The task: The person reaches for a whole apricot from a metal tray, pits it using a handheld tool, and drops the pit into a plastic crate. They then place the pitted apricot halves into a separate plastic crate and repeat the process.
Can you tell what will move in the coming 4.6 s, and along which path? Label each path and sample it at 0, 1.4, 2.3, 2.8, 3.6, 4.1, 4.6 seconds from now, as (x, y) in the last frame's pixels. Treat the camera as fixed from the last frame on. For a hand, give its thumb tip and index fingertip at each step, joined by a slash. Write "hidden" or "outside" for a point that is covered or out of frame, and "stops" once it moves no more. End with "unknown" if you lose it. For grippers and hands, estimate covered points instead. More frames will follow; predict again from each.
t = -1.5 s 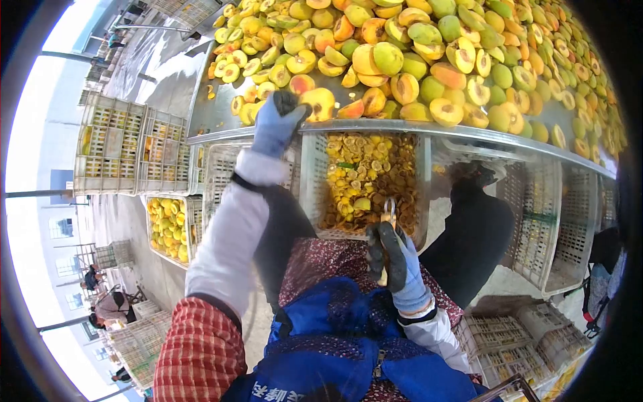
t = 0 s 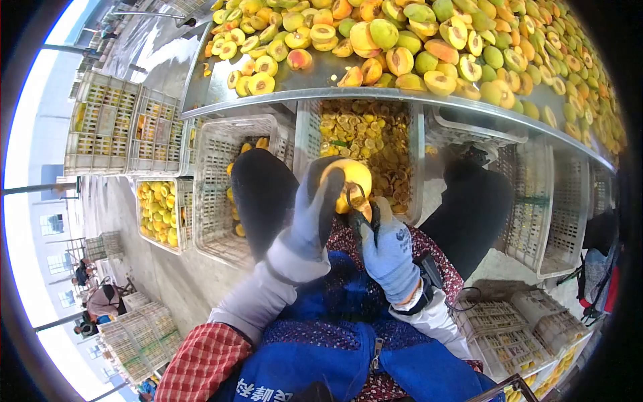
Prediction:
wooden-handled pitting tool: (360, 204) (369, 219) (386, 221) (382, 227) (376, 222) (375, 225) (371, 228)
orange-yellow apricot half: (350, 183) (357, 196) (369, 195) (369, 198) (359, 191) (361, 193) (373, 188)
left hand: (334, 170)/(341, 162) (370, 193)/(369, 177) (371, 203)/(374, 172) (386, 210)/(392, 190) (379, 200)/(382, 185) (377, 207)/(382, 187) (388, 195)/(388, 176)
right hand: (366, 224)/(374, 204) (361, 235)/(372, 213) (373, 235)/(385, 213) (367, 245)/(382, 213) (365, 237)/(367, 215) (373, 227)/(361, 228) (381, 211)/(362, 230)

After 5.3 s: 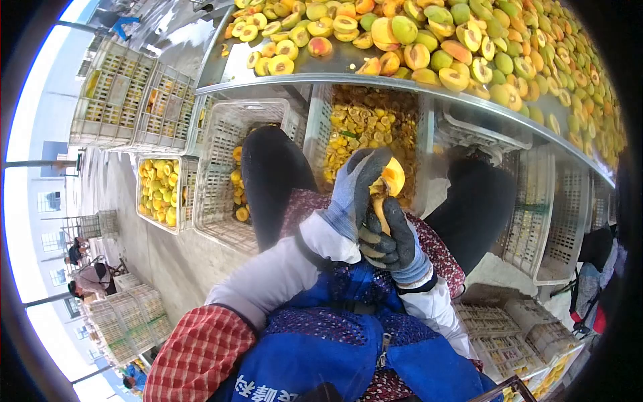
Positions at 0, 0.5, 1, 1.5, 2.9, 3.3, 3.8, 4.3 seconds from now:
wooden-handled pitting tool: (380, 209) (380, 203) (350, 201) (402, 200) (398, 150) (377, 188) (381, 201) (391, 213)
orange-yellow apricot half: (389, 177) (304, 160) (292, 157) (262, 140) hidden hidden hidden hidden
yellow apricot half: (281, 66) (281, 66) (281, 66) (281, 66) (368, 166) (371, 169) (376, 174) (394, 180)
left hand: (386, 163)/(386, 157) (277, 144)/(302, 137) (258, 141)/(284, 141) (249, 137)/(251, 129) (371, 144)/(378, 139) (358, 155)/(372, 151) (372, 166)/(380, 152) (395, 178)/(406, 161)
right hand: (392, 199)/(373, 221) (395, 198)/(373, 222) (359, 207)/(348, 216) (399, 210)/(391, 207) (390, 164)/(386, 153) (380, 208)/(388, 192) (374, 219)/(388, 193) (403, 205)/(385, 233)

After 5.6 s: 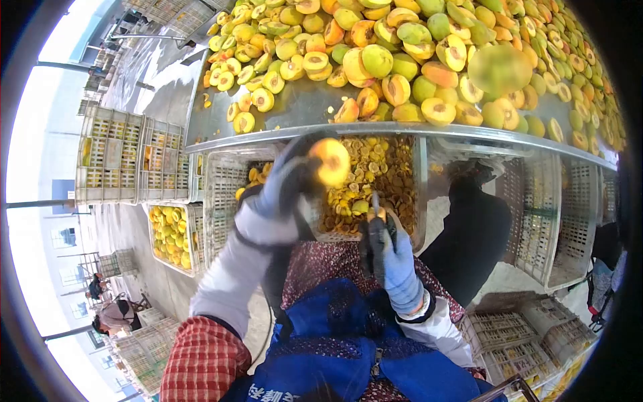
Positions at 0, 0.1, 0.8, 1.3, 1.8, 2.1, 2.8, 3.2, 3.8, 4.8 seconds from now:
wooden-handled pitting tool: (376, 212) (364, 217) (360, 268) (369, 268) (368, 259) (366, 258) (361, 288) (356, 284) (364, 262) (373, 235)
red-blushed apricot half: (330, 162) (343, 201) (345, 271) (345, 276) (349, 262) (354, 252) (360, 264) (359, 272) (285, 255) hidden
yellow-green apricot half: (244, 123) (244, 123) (244, 123) (244, 123) (244, 123) (244, 123) (244, 123) (244, 123) (244, 123) (298, 149)
left hand: (313, 157)/(325, 135) (323, 199)/(343, 168) (345, 251)/(353, 229) (352, 261)/(357, 242) (360, 241)/(364, 230) (358, 234)/(366, 225) (366, 250)/(378, 234) (357, 246)/(369, 238) (267, 226)/(289, 216) (308, 159)/(296, 139)
right hand: (381, 224)/(372, 225) (368, 238)/(373, 219) (351, 285)/(367, 258) (356, 284)/(371, 255) (358, 277)/(374, 249) (357, 276)/(368, 249) (368, 271)/(353, 286) (366, 273)/(349, 295) (375, 254)/(357, 271) (385, 230)/(360, 253)

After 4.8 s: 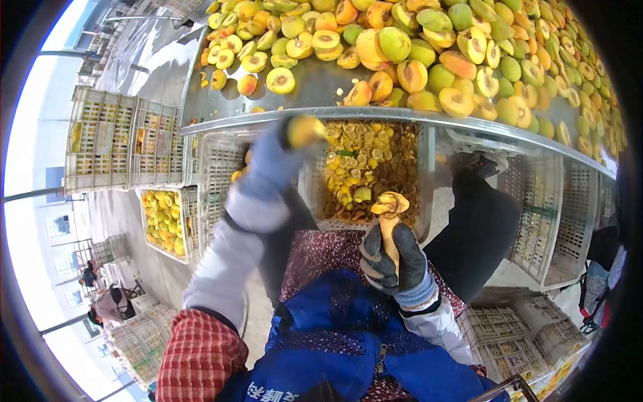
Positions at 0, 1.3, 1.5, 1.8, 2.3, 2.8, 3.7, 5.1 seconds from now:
wooden-handled pitting tool: (389, 229) (366, 272) (370, 272) (372, 268) (375, 271) (384, 260) (391, 203) (381, 270)
yellow-green apricot half: (305, 132) (362, 256) (366, 257) (361, 252) (366, 254) (317, 241) hidden hidden
yellow apricot half: (280, 80) (280, 80) (280, 80) (280, 80) (280, 80) (280, 80) (315, 96) (384, 283)
left hand: (317, 143)/(305, 121) (363, 240)/(373, 231) (365, 241)/(374, 227) (369, 244)/(378, 229) (385, 254)/(395, 241) (288, 216)/(315, 212) (317, 106)/(306, 83) (362, 265)/(369, 234)
right hand: (402, 224)/(375, 248) (357, 292)/(372, 263) (360, 291)/(375, 263) (363, 284)/(376, 262) (372, 288)/(362, 273) (397, 252)/(381, 276) (392, 211)/(375, 221) (369, 289)/(386, 263)

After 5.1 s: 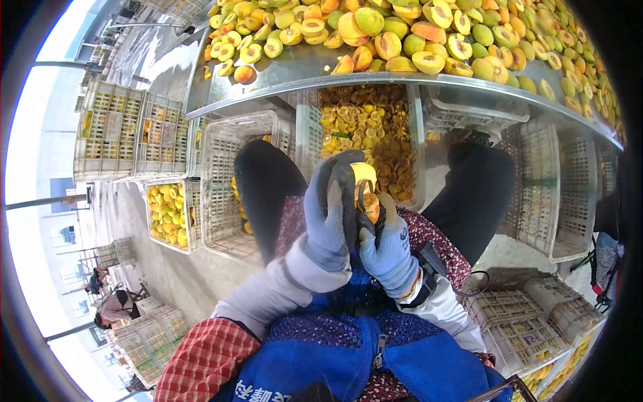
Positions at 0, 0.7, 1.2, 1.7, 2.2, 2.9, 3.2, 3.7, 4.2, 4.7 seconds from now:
wooden-handled pitting tool: (370, 204) (376, 205) (374, 218) (376, 206) (388, 169) (403, 167) (384, 156) (386, 169) (373, 203) (375, 202)
yellow apricot half: (362, 179) (363, 175) (382, 190) hidden hidden hidden hidden hidden hidden hidden
orange-green apricot half: hidden hidden hidden hidden hidden hidden (340, 137) (342, 171) (352, 188) (361, 183)
left hand: (343, 177)/(350, 156) (381, 176)/(383, 158) (378, 172)/(391, 170) (220, 166)/(218, 162) (240, 43)/(227, 41) (287, 52)/(281, 39) (343, 139)/(347, 110) (323, 150)/(343, 151) (341, 168)/(354, 160) (353, 184)/(359, 165)
right hand: (359, 227)/(373, 195) (369, 225)/(376, 196) (386, 209)/(364, 234) (387, 193)/(369, 216) (396, 164)/(379, 181) (411, 161)/(393, 172) (370, 171)/(381, 138) (375, 191)/(381, 178) (364, 222)/(375, 195) (364, 217)/(374, 195)

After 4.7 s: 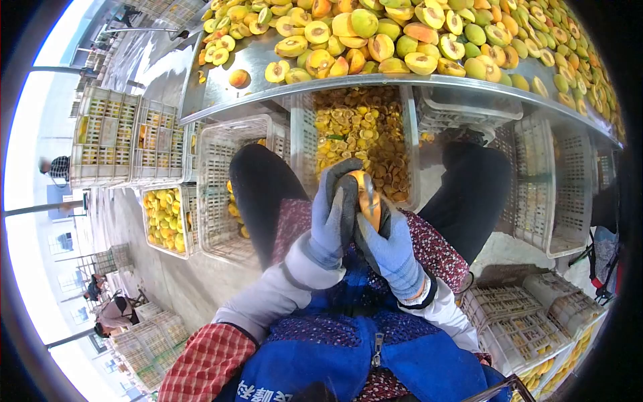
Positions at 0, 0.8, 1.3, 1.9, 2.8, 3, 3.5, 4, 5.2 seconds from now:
wooden-handled pitting tool: (370, 203) (366, 208) (373, 209) (376, 211) (359, 221) (360, 228) (360, 226) (359, 236) (364, 232)
orange-green apricot half: (356, 184) (360, 185) (367, 185) (368, 185) (352, 198) (354, 190) (367, 197) (356, 198) (332, 196)
left hand: (348, 186)/(354, 167) (344, 186)/(351, 166) (354, 187)/(356, 167) (373, 181)/(380, 169) (356, 181)/(365, 174) (362, 185)/(372, 177) (366, 185)/(374, 183) (367, 196)/(376, 187) (337, 180)/(339, 176)
right hand: (359, 218)/(369, 196) (362, 230)/(372, 199) (365, 231)/(378, 196) (368, 230)/(365, 208) (365, 215)/(355, 233) (365, 210)/(363, 238) (365, 214)/(364, 240) (366, 219)/(355, 242) (372, 220)/(357, 248)

